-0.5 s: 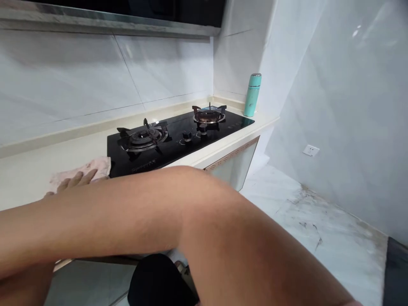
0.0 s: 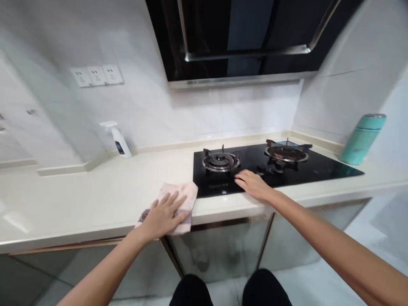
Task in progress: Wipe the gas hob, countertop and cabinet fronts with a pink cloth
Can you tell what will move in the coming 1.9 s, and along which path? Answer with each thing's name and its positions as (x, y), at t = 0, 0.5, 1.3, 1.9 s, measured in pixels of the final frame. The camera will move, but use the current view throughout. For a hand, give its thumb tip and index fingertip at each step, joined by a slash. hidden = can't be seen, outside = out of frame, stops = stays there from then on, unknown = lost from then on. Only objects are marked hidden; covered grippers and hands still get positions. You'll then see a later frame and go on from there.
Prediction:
pink cloth: (175, 204) (184, 178) (198, 185) (218, 180)
left hand: (185, 210)/(187, 195) (195, 176)/(194, 168) (208, 187)/(212, 184) (232, 182)/(229, 171)
right hand: (232, 182)/(230, 183) (243, 197)/(239, 186) (241, 196)/(239, 186) (241, 191)/(238, 185)

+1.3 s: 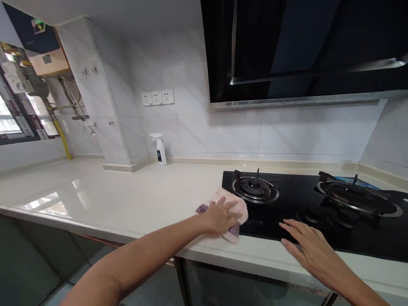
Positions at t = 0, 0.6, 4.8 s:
pink cloth: (227, 212) (251, 211) (125, 217)
left hand: (238, 218)/(243, 215) (270, 219)/(265, 202) (137, 211)/(139, 202)
right hand: (282, 242)/(278, 226) (283, 237)/(278, 225) (293, 243)/(289, 235)

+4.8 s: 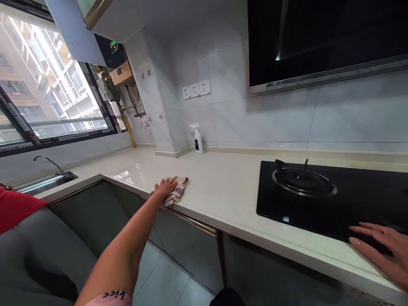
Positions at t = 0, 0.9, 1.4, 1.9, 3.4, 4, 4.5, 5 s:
pink cloth: (175, 190) (240, 217) (231, 213) (335, 247) outside outside (366, 178) (349, 189)
left hand: (183, 186)/(183, 180) (256, 211)/(250, 194) (207, 190)/(211, 187) unknown
right hand: (353, 242)/(348, 233) (351, 230)/(345, 223) (208, 210)/(216, 198) (315, 243)/(315, 234) outside outside (351, 181)/(354, 180) (344, 196)/(350, 197)

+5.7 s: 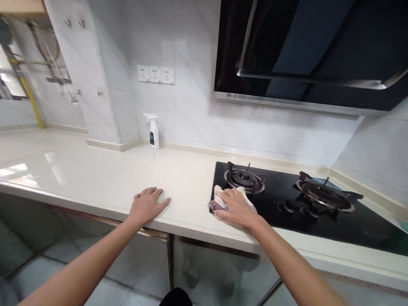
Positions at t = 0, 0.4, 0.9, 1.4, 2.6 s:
pink cloth: (229, 201) (256, 211) (267, 202) (330, 230) (324, 206)
left hand: (167, 198)/(162, 192) (165, 197)/(161, 191) (166, 196)/(160, 190) (164, 195)/(160, 189) (158, 196)/(159, 190)
right hand: (217, 211)/(216, 197) (241, 210)/(244, 200) (253, 200)/(258, 192) (322, 228)/(326, 222) (305, 198)/(303, 202)

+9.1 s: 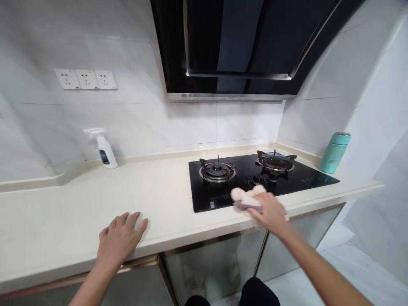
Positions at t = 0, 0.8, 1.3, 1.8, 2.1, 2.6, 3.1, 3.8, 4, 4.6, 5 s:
pink cloth: (254, 201) (229, 215) (241, 220) (157, 243) (91, 260) (220, 226) (168, 242) (145, 244) (214, 228) (158, 244) (57, 271)
left hand: (141, 221)/(138, 214) (222, 218)/(216, 198) (257, 236)/(252, 212) (164, 255)/(161, 228) (95, 273)/(100, 240) (231, 242)/(227, 217) (173, 261)/(174, 230) (158, 259)/(154, 230) (223, 244)/(219, 219) (166, 260)/(160, 232) (66, 277)/(59, 252)
right hand: (248, 205)/(251, 198) (239, 205)/(231, 193) (251, 200)/(243, 195) (250, 204)/(244, 195) (250, 205)/(244, 195) (251, 206)/(245, 196) (251, 206)/(245, 195) (248, 203)/(243, 195) (249, 202)/(244, 195) (251, 207)/(244, 197) (251, 208)/(245, 197)

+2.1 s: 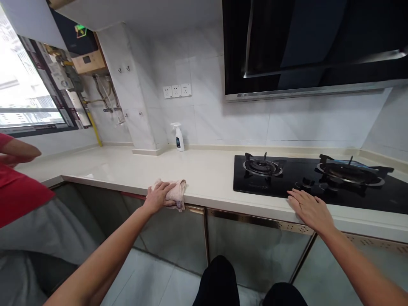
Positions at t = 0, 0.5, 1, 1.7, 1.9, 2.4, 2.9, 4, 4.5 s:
pink cloth: (171, 194) (254, 207) (211, 202) (198, 197) (248, 206) (205, 200) (158, 193) (249, 205) (292, 212)
left hand: (173, 201)/(175, 186) (262, 223)/(262, 201) (213, 216)/(216, 196) (204, 209)/(203, 191) (254, 221)/(254, 201) (209, 212)/(207, 194) (161, 197)/(159, 185) (223, 190)/(224, 184) (223, 188)/(220, 186)
right hand: (292, 202)/(287, 193) (293, 204)/(288, 194) (294, 204)/(290, 194) (289, 200)/(286, 193) (291, 199)/(287, 192) (292, 205)/(287, 195) (292, 206)/(289, 196) (230, 211)/(234, 189) (283, 203)/(287, 196)

